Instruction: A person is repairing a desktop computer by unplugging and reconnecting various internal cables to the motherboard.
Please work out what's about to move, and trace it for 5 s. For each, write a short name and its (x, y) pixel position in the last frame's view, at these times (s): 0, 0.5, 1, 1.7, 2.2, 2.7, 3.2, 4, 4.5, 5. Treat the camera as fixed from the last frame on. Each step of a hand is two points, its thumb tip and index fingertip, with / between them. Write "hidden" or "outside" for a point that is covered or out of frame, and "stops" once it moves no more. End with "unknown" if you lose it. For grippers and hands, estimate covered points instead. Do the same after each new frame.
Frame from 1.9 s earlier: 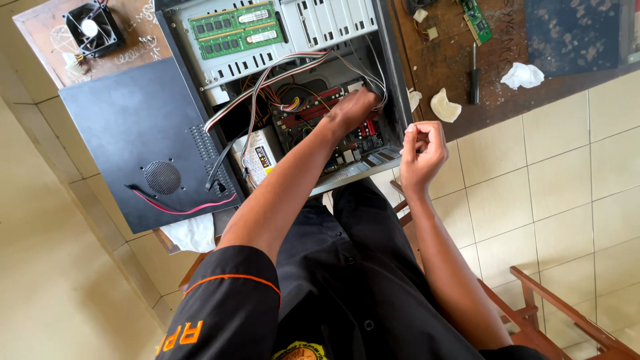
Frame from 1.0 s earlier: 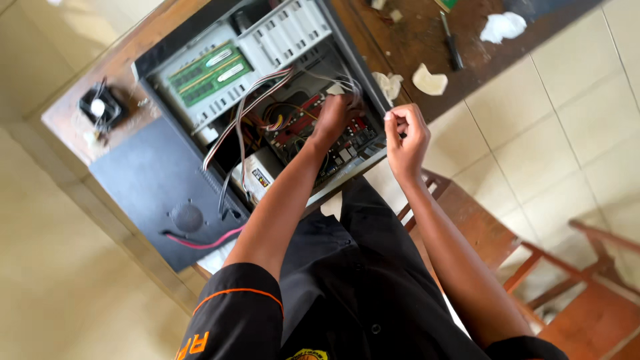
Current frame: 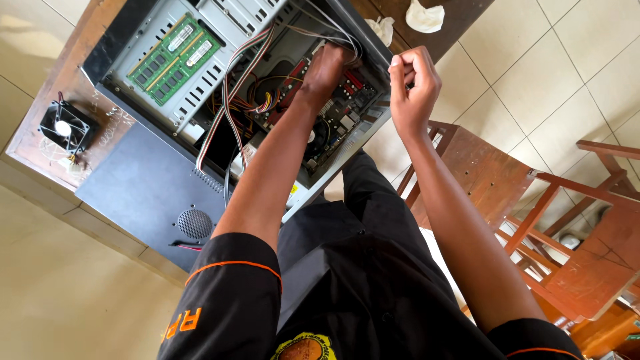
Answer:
bundle of thin white front-panel wires: (343, 42) (336, 43) (305, 62) (296, 71) (294, 73) (287, 69) (287, 72) (288, 76) (283, 73) (299, 72)
left hand: (356, 66)/(348, 65) (362, 66)/(367, 69) (323, 77)/(333, 77) (313, 89)/(324, 77) (314, 90)/(323, 82) (302, 87)/(314, 78) (307, 89)/(316, 84) (308, 91)/(316, 83) (303, 86)/(312, 83) (319, 89)/(325, 87)
right hand: (398, 56)/(395, 73) (399, 57)/(397, 75) (349, 82)/(339, 82) (329, 126)/(330, 121) (310, 129)/(320, 116) (326, 118)/(317, 120) (333, 110)/(325, 125) (295, 128)/(300, 122) (335, 101)/(326, 106) (371, 110)/(360, 108)

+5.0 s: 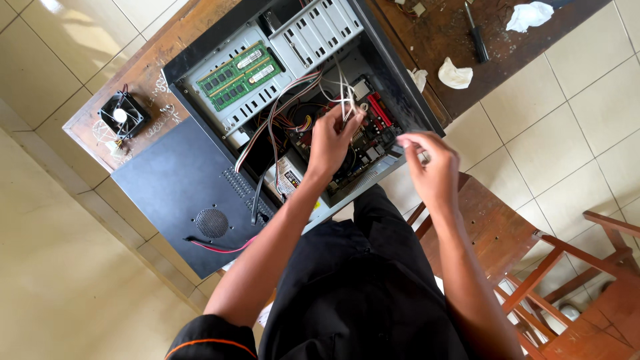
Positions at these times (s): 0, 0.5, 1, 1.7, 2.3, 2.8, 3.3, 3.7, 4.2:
bundle of thin white front-panel wires: (346, 98) (372, 74) (377, 77) (378, 70) (377, 73) (378, 78) (378, 76) (368, 71) (372, 71)
left hand: (360, 115)/(365, 114) (387, 94)/(386, 97) (388, 95)/(389, 94) (379, 94)/(382, 97) (376, 98)/(376, 99) (371, 96)/(371, 101) (376, 94)/(378, 98) (379, 91)/(383, 91) (380, 97)/(383, 93)

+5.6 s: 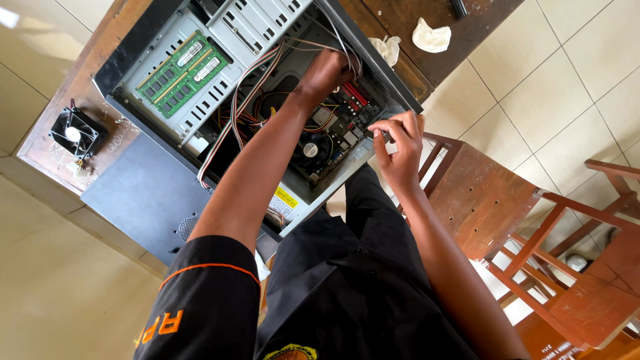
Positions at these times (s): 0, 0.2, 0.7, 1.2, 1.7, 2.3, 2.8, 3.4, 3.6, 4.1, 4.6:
bundle of thin white front-panel wires: (346, 54) (344, 52) (346, 53) (348, 59) (350, 63) (348, 67) (347, 61) (313, 62) (299, 81) (316, 78) (271, 89)
left hand: (354, 76)/(359, 76) (356, 77)/(358, 79) (350, 76)/(351, 82) (352, 89)/(360, 78) (354, 82)/(346, 86) (351, 89)/(348, 88) (353, 89)/(353, 87) (310, 68)/(330, 88) (316, 99)/(327, 89) (315, 107)/(313, 97) (266, 145)/(268, 130)
right hand: (379, 126)/(368, 130) (378, 126)/(368, 130) (378, 126)/(370, 130) (380, 126)/(370, 131) (380, 127)/(372, 131) (378, 128)/(369, 134) (378, 131)/(369, 138) (378, 129)/(370, 134) (377, 130)/(369, 135) (376, 131)/(368, 136) (347, 122)/(348, 121)

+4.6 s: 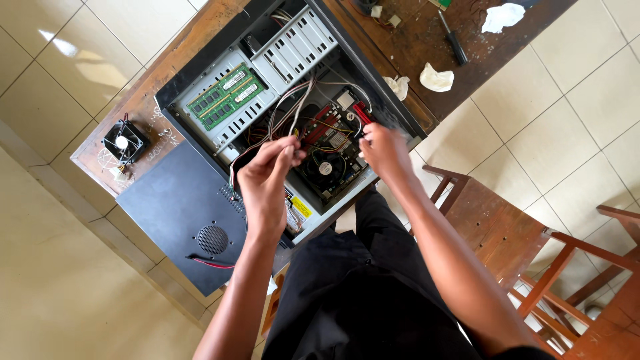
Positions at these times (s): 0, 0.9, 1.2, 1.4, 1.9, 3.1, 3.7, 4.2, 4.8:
bundle of thin white front-panel wires: (302, 104) (331, 103) (330, 106) (329, 109) (328, 114) (364, 90) (367, 88) stops
left hand: (293, 150)/(296, 138) (308, 186)/(312, 184) (327, 169)/(325, 157) (346, 158)/(341, 152) (353, 157)/(353, 157) (373, 110)/(375, 108) (368, 102)/(361, 110) (373, 92)/(367, 107) (373, 91)/(370, 103)
right hand: (361, 143)/(362, 142) (354, 133)/(354, 134) (349, 135)/(350, 135) (342, 141)/(346, 139) (346, 146)/(349, 144) (350, 149)/(351, 155) stops

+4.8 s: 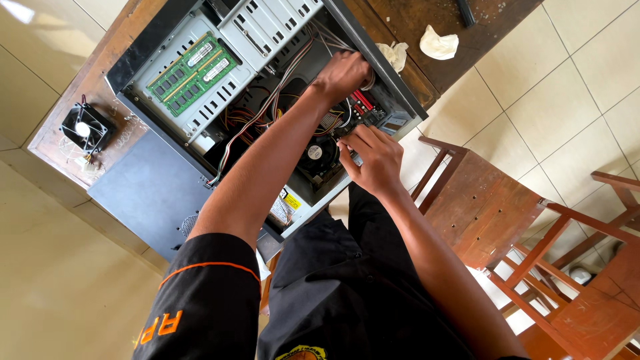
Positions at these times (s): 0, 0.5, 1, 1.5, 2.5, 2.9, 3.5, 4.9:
bundle of thin white front-panel wires: (360, 60) (360, 62) (359, 58) (351, 51) (359, 58) (358, 58) (358, 58) (323, 86)
left hand: (365, 68)/(361, 81) (367, 72)/(355, 77) (364, 75)/(360, 80) (358, 74)/(361, 74) (349, 79)/(353, 80) (364, 88)/(363, 83) (368, 90)/(363, 89) (303, 161)/(310, 146)
right hand: (342, 139)/(341, 144) (341, 138)/(342, 144) (342, 138)/(342, 144) (343, 139)/(341, 148) (343, 141)/(342, 146) (343, 143)/(341, 149) (342, 140)/(341, 147) (333, 116)/(322, 117)

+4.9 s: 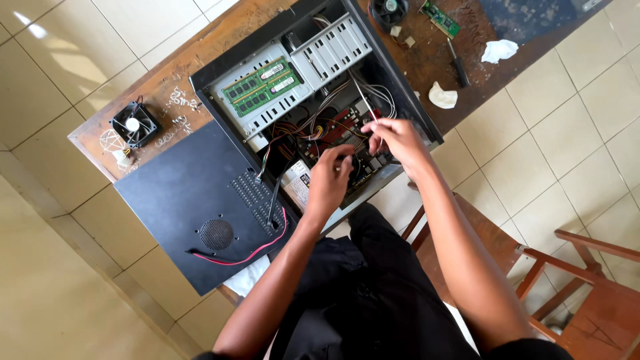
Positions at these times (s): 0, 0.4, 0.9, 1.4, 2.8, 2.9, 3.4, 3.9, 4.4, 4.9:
bundle of thin white front-panel wires: (368, 102) (364, 105) (371, 109) (367, 112) (371, 99) (369, 97) (369, 95) (368, 93) (362, 83) (362, 82)
left hand: (348, 158)/(353, 148) (382, 131)/(385, 128) (387, 131)/(383, 123) (389, 153)/(387, 145) (377, 146)/(379, 131) (376, 146)/(376, 134) (371, 133)/(371, 116) (378, 127)/(376, 121) (379, 113)/(371, 110) (367, 110)/(358, 102)
right hand: (374, 126)/(362, 128) (388, 155)/(385, 146) (396, 153)/(392, 150) (395, 155)/(393, 152) (394, 128)/(391, 123) (387, 131)/(387, 127) (385, 128)/(384, 127) (379, 130)/(381, 126) (377, 117)/(381, 115) (376, 113)/(379, 110)

